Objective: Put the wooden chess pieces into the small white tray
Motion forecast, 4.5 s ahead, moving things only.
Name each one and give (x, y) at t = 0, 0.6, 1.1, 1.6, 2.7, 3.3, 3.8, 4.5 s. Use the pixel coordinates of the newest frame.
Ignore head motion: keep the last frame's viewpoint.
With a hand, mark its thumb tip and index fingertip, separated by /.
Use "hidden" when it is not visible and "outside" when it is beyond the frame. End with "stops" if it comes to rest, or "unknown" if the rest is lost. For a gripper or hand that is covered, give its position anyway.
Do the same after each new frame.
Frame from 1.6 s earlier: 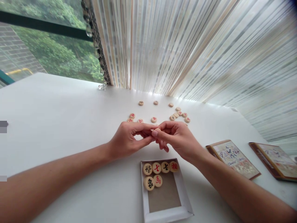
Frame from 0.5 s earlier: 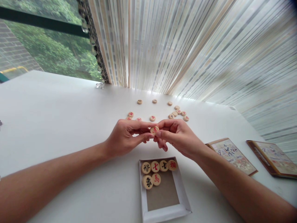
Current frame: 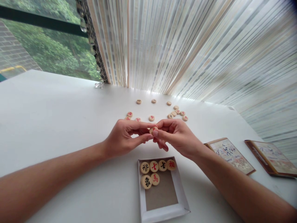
left hand: (152, 138)/(160, 128) (154, 138)/(158, 127) (153, 136)/(157, 126) (153, 134)/(149, 124) (153, 135)/(156, 121) (154, 138)/(159, 130) stops
right hand: (149, 137)/(153, 136) (149, 144)/(152, 135) (149, 140)/(151, 131) (149, 137)/(153, 128) (150, 130)/(152, 136) (149, 130)/(155, 139) (147, 137)/(154, 140) (148, 133)/(155, 143)

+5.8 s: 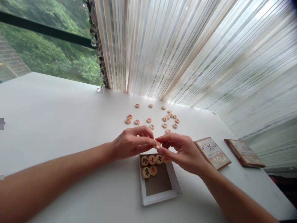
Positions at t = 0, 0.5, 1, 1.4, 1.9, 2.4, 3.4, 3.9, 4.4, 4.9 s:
round wooden chess piece with red horse character: (158, 146) (161, 169) (156, 172) (155, 171) stops
left hand: (154, 148)/(160, 148) (146, 138)/(157, 140) (146, 138)/(154, 141) (146, 138)/(155, 141) (146, 138)/(155, 141) (145, 135)/(154, 137) (141, 121)/(143, 123) (142, 122)/(143, 122) (138, 121)/(142, 120) (133, 116)/(136, 114)
right hand: (155, 151)/(154, 144) (163, 172)/(161, 168) (159, 175)/(155, 171) (158, 173)/(156, 172) (157, 173)/(156, 172) (163, 162)/(164, 163) (173, 136)/(174, 143) (173, 134)/(174, 141) (179, 128)/(177, 129) (183, 126)/(182, 123)

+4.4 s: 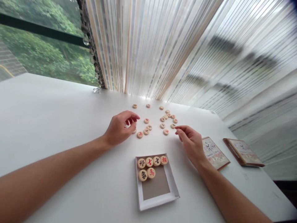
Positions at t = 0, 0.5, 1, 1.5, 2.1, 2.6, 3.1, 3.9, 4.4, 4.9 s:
round wooden chess piece with black horse character: (135, 106) (135, 106) (135, 106) (135, 106) (135, 106) (135, 106) (136, 107) (149, 127) (150, 130) (151, 129)
left hand: (135, 122)/(139, 120) (129, 117)/(133, 114) (127, 117)/(133, 115) (116, 103)/(120, 101) (125, 112)/(127, 112) (125, 114)/(128, 114) (124, 115)/(128, 114) (149, 128)/(150, 130) (151, 133)/(153, 132) (153, 134)/(154, 132)
right hand: (177, 128)/(175, 129) (181, 126)/(181, 123) (175, 129)/(174, 127) (170, 132)/(169, 131) (170, 133)/(168, 133) (152, 110)/(150, 108) (132, 107)/(133, 103) (149, 129)/(148, 126) (152, 130)/(151, 127) (150, 135)/(152, 129)

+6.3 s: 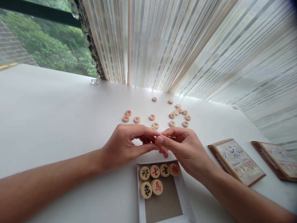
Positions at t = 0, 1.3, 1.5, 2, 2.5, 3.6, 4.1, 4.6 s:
left hand: (161, 147)/(165, 140) (161, 147)/(166, 140) (160, 147)/(165, 140) (158, 145)/(162, 136) (158, 146)/(162, 138) (156, 142)/(159, 131) (160, 144)/(158, 132) (158, 142)/(160, 134)
right hand: (155, 141)/(158, 142) (156, 140)/(160, 144) (154, 147)/(160, 144) (158, 142)/(157, 141) (155, 151)/(159, 143) (159, 143)/(159, 131) (158, 145)/(157, 132) (157, 144)/(154, 136)

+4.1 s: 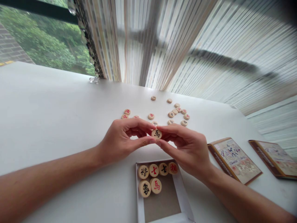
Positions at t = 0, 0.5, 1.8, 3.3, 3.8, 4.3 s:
round wooden chess piece with black horse character: (156, 134) (157, 135) (157, 138) (156, 139) (156, 141) (164, 156)
left hand: (157, 142)/(156, 130) (156, 140)/(158, 132) (158, 147)/(161, 136) (156, 145)/(159, 137) (151, 140)/(153, 143) (150, 151)/(157, 154)
right hand: (156, 142)/(155, 130) (154, 141)/(152, 134) (158, 137)/(154, 146) (152, 149)/(155, 144) (157, 149)/(154, 137) (164, 165)/(162, 157)

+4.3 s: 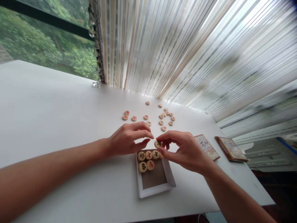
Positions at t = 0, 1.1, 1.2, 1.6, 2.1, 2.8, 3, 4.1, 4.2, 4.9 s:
round wooden chess piece with black horse character: (158, 144) (158, 166) stops
round wooden chess piece with black horse character: (148, 103) (148, 103) (148, 103) (148, 103) (148, 103) (148, 103) (148, 103) (150, 108) (150, 108) (153, 121)
left hand: (149, 139)/(153, 141) (144, 138)/(151, 142) (145, 138)/(151, 141) (144, 138)/(151, 141) (144, 138)/(151, 141) (133, 113)/(138, 112) (133, 115)/(138, 114) (135, 117)/(140, 117) (134, 117)/(140, 118) (141, 120)/(143, 121)
right hand: (158, 149)/(156, 144) (161, 169)/(157, 171) (161, 169)/(157, 170) (161, 169)/(157, 170) (161, 168)/(156, 169) (158, 113)/(156, 115) (151, 113)/(150, 114) unknown

